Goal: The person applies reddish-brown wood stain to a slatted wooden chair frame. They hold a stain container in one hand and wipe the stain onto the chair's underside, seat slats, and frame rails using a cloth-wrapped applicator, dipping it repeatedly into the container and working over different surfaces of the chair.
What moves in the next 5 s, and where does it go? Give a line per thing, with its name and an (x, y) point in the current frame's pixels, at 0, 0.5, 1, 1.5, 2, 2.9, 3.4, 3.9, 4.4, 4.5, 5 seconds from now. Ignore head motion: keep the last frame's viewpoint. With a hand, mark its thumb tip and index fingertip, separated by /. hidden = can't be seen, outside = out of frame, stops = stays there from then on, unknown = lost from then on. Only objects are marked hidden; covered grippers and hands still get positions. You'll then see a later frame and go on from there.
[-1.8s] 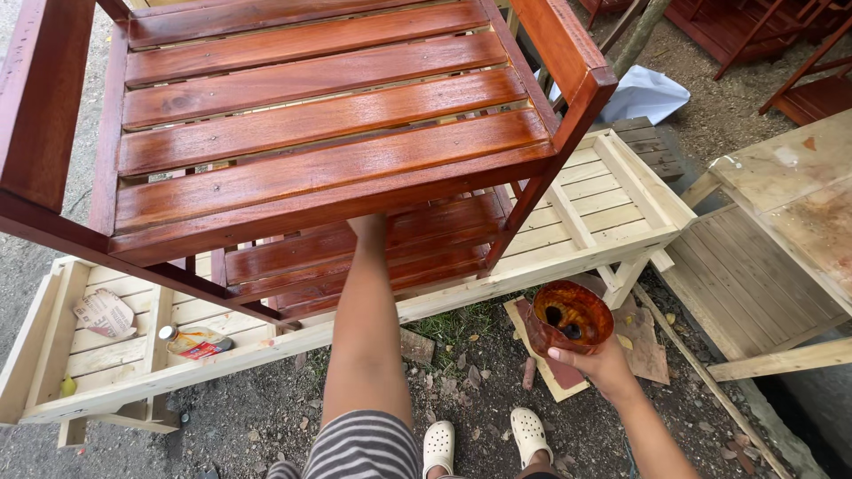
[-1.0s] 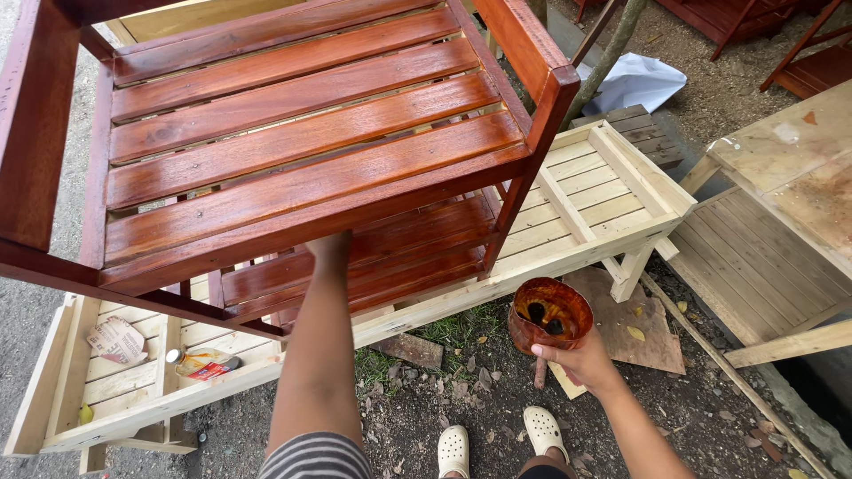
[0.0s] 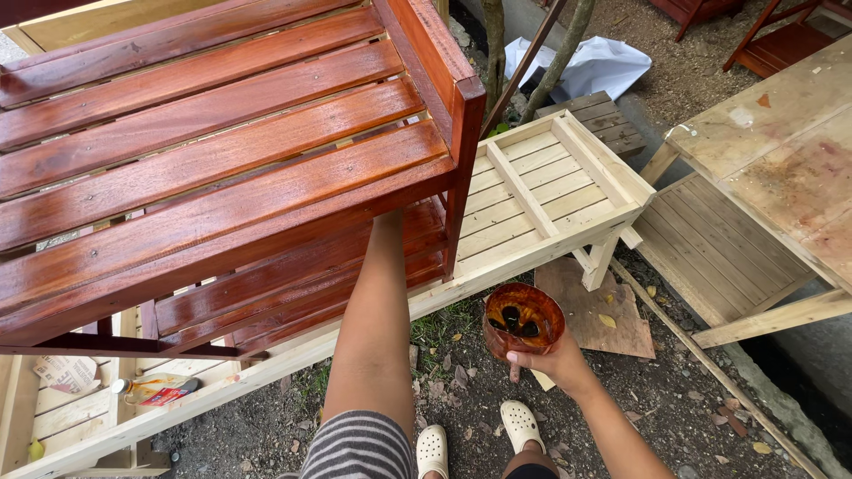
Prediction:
cut plastic stain container: (522, 323) (491, 322) (489, 320) (485, 324) (440, 321) (380, 320) (392, 320) (371, 325) (391, 317) (402, 313) (464, 297)
cloth-wrapped brush applicator: hidden (324, 236) (419, 210) (394, 224) (281, 265) (160, 301) (177, 288) (206, 286) (298, 252) (316, 245) (420, 208)
left hand: (401, 158)/(392, 158) (298, 212)/(290, 212) (397, 195)/(395, 199) (389, 214)/(380, 218) (274, 258)/(268, 263) (168, 300)/(168, 298) (176, 289)/(175, 282) (209, 284)/(207, 283) (296, 251)/(292, 249) (316, 247)/(310, 246) (426, 219)/(421, 198)
right hand: (510, 357)/(514, 314) (479, 356)/(484, 310) (476, 357)/(481, 312) (474, 358)/(479, 315) (429, 358)/(433, 313) (376, 359)/(375, 309) (389, 360)/(387, 314) (367, 364)/(363, 315) (386, 353)/(384, 305) (396, 349)/(395, 300) (455, 331)/(458, 288)

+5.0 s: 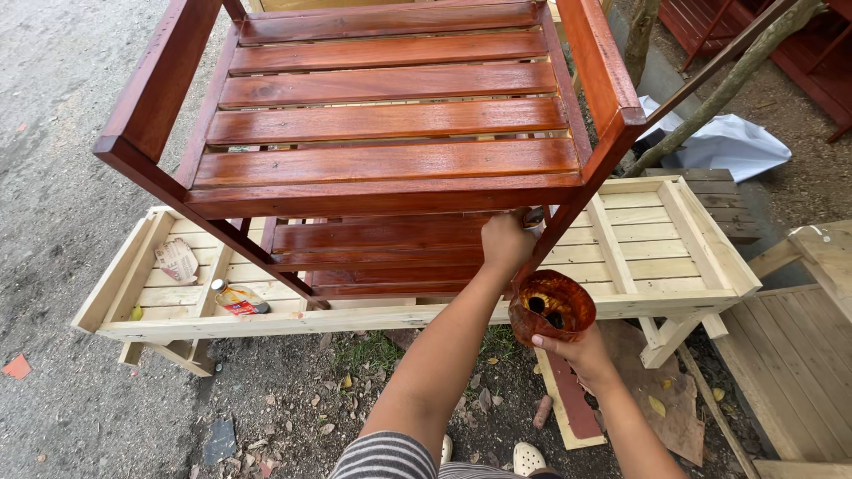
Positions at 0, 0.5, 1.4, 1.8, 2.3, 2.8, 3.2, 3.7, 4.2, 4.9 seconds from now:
cut plastic stain container: (551, 310) (548, 307) (507, 310) (493, 311) (476, 309) (508, 312) (480, 311) (490, 318) (551, 326) (513, 317)
cloth-wrapped brush applicator: (530, 218) (492, 235) (345, 239) (345, 237) (345, 235) (319, 239) (284, 250) (380, 261) (501, 258) (394, 263)
left hand: (532, 229)/(533, 209) (493, 240)/(488, 230) (345, 241)/(337, 228) (351, 233)/(335, 224) (349, 232)/(333, 223) (325, 239)/(309, 229) (282, 252)/(279, 246) (395, 265)/(383, 248) (513, 259)/(502, 256) (395, 260)/(385, 266)
right hand: (535, 339)/(546, 301) (534, 338)/(542, 300) (489, 340)/(505, 297) (483, 342)/(502, 292) (469, 342)/(480, 289) (497, 344)/(515, 293) (471, 342)/(486, 289) (481, 351)/(496, 300) (541, 357)/(550, 319) (503, 348)/(509, 310)

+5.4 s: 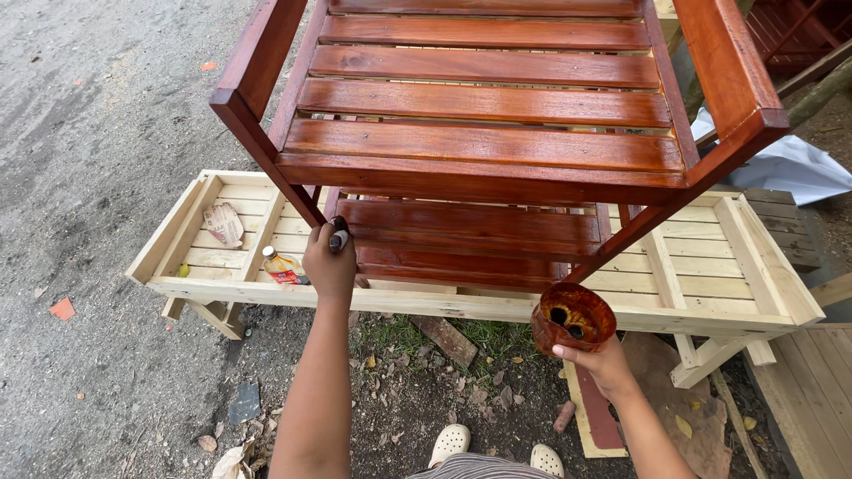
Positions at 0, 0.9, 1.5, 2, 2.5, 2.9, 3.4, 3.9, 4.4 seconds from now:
cut plastic stain container: (572, 319) (601, 340) (601, 375) (613, 396) (545, 420) (533, 395) (538, 360) (542, 341) (551, 346)
cloth-wrapped brush applicator: (338, 234) (543, 273) (615, 392) (610, 400) (550, 402) (503, 369) (493, 337) (491, 304) (501, 275)
left hand: (345, 234)/(338, 231) (553, 270)/(540, 271) (608, 404)/(628, 385) (603, 412)/(619, 399) (553, 421)/(555, 398) (507, 374)/(495, 353) (495, 337)/(487, 329) (489, 301)/(486, 297) (507, 269)/(499, 273)
right hand: (556, 349)/(567, 310) (590, 372)/(599, 329) (590, 416)/(590, 346) (581, 429)/(596, 358) (521, 443)/(546, 379) (512, 417)/(539, 366) (522, 381)/(549, 343) (528, 362)/(554, 332) (536, 365)/(556, 340)

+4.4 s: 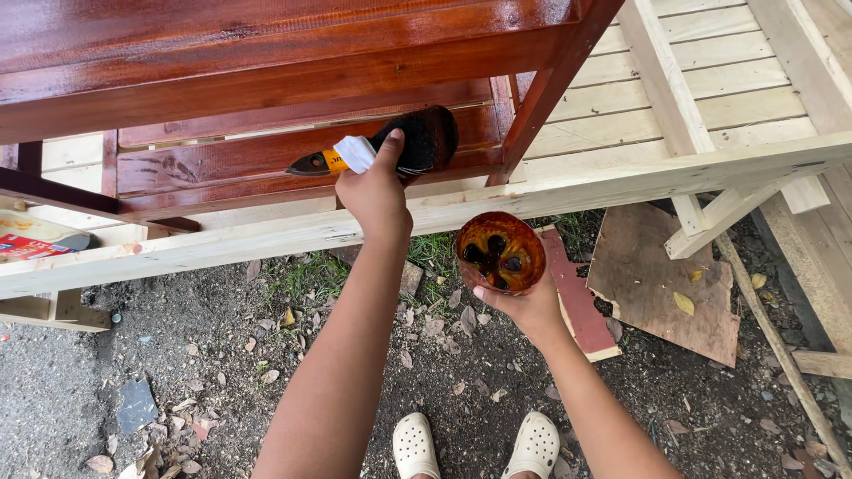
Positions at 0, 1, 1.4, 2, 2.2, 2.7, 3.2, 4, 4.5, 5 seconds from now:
cut plastic stain container: (499, 254) (515, 274) (505, 274) (441, 265) (414, 267) (402, 271) (406, 256) (372, 261) (416, 265) (492, 269)
cloth-wrapped brush applicator: (386, 148) (463, 121) (470, 120) (282, 151) (204, 165) (170, 165) (333, 139) (160, 169) (99, 181) (359, 155)
left hand: (393, 133)/(383, 147) (475, 124)/(461, 97) (475, 136)/(453, 123) (296, 163)/(273, 151) (219, 178)/(197, 163) (151, 174)/(156, 161) (334, 153)/(322, 121) (161, 194)/(142, 177) (110, 181)/(98, 184) (377, 162)/(361, 152)
right hand: (478, 292)/(508, 242) (489, 311)/(524, 262) (476, 310)/(514, 260) (417, 306)/(454, 253) (391, 310)/(424, 253) (383, 314)/(414, 251) (386, 301)/(410, 251) (355, 308)/(378, 248) (401, 310)/(428, 243) (476, 316)/(497, 259)

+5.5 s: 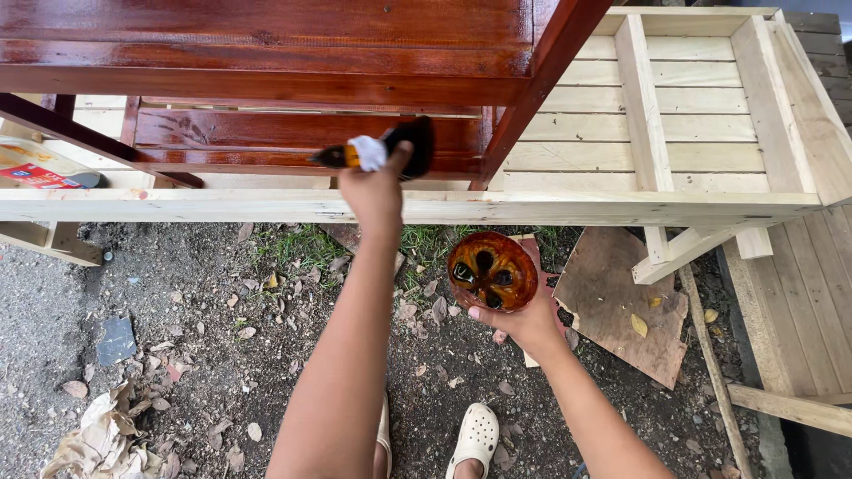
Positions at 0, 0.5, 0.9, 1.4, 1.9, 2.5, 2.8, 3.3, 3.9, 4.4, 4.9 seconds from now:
cut plastic stain container: (491, 273) (498, 270) (458, 257) (417, 244) (463, 247) (523, 268) (512, 265) (524, 265) (512, 273) (462, 266) (407, 269)
cloth-wrapped brush applicator: (383, 150) (439, 144) (261, 144) (134, 135) (290, 128) (457, 129) (386, 128) (324, 129) (389, 152) (252, 145) (121, 173)
left hand: (405, 146)/(393, 152) (446, 146)/(434, 142) (270, 139)/(253, 138) (135, 136)/(120, 132) (299, 125)/(286, 130) (457, 111)/(445, 114) (385, 117)/(371, 115) (342, 114)/(331, 117) (402, 147)/(389, 155) (263, 138)/(248, 146) (138, 165)/(123, 169)
right hand: (475, 311)/(505, 255) (476, 303)/(489, 265) (433, 293)/(448, 260) (391, 279)/(410, 241) (436, 281)/(454, 248) (497, 302)/(523, 261) (485, 301)/(511, 259) (497, 299)/(516, 263) (486, 309)/(503, 274) (432, 303)/(453, 272) (377, 309)/(426, 250)

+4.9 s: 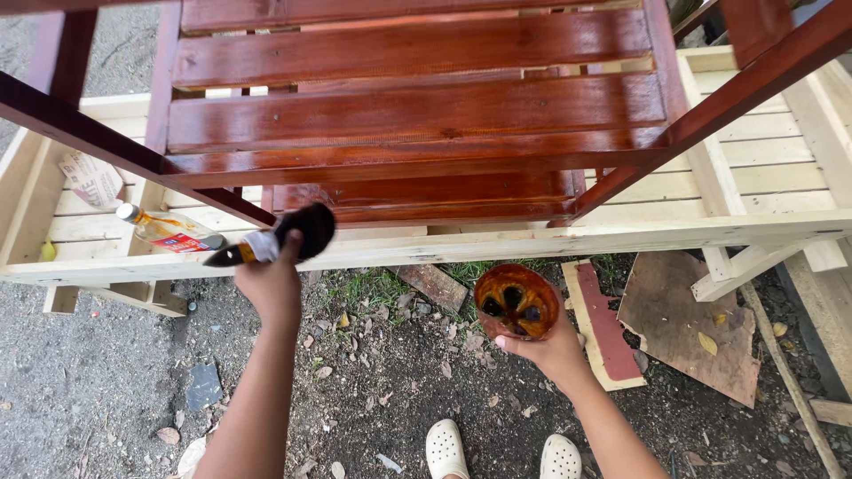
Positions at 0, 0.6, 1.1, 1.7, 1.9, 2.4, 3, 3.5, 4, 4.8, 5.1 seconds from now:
cut plastic stain container: (516, 303) (578, 344) (707, 337) (701, 345) (675, 310) (555, 290) (553, 270) (599, 265) (606, 265) (654, 242) (684, 216)
cloth-wrapped brush applicator: (280, 239) (601, 396) (793, 427) (837, 357) (629, 273) (434, 248) (416, 232) (451, 211) (434, 188) (456, 173) (451, 166)
left hand: (294, 232)/(279, 235) (604, 418)/(600, 390) (754, 453)/(814, 409) outside/(828, 346) (664, 259)/(596, 228) (459, 257)/(424, 220) (432, 243)/(419, 183) (465, 212)/(456, 168) (421, 175)/(433, 161) (422, 160)/(433, 160) (403, 158)/(415, 160)
right hand: (496, 341)/(530, 285) (550, 397)/(571, 304) (675, 435)/(695, 301) (683, 416)/(684, 279) (651, 380)/(660, 248) (532, 354)/(564, 222) (510, 329)/(574, 207) (555, 326)/(618, 203) (567, 333)/(636, 211) (616, 316)/(663, 196) (646, 293)/(670, 174)

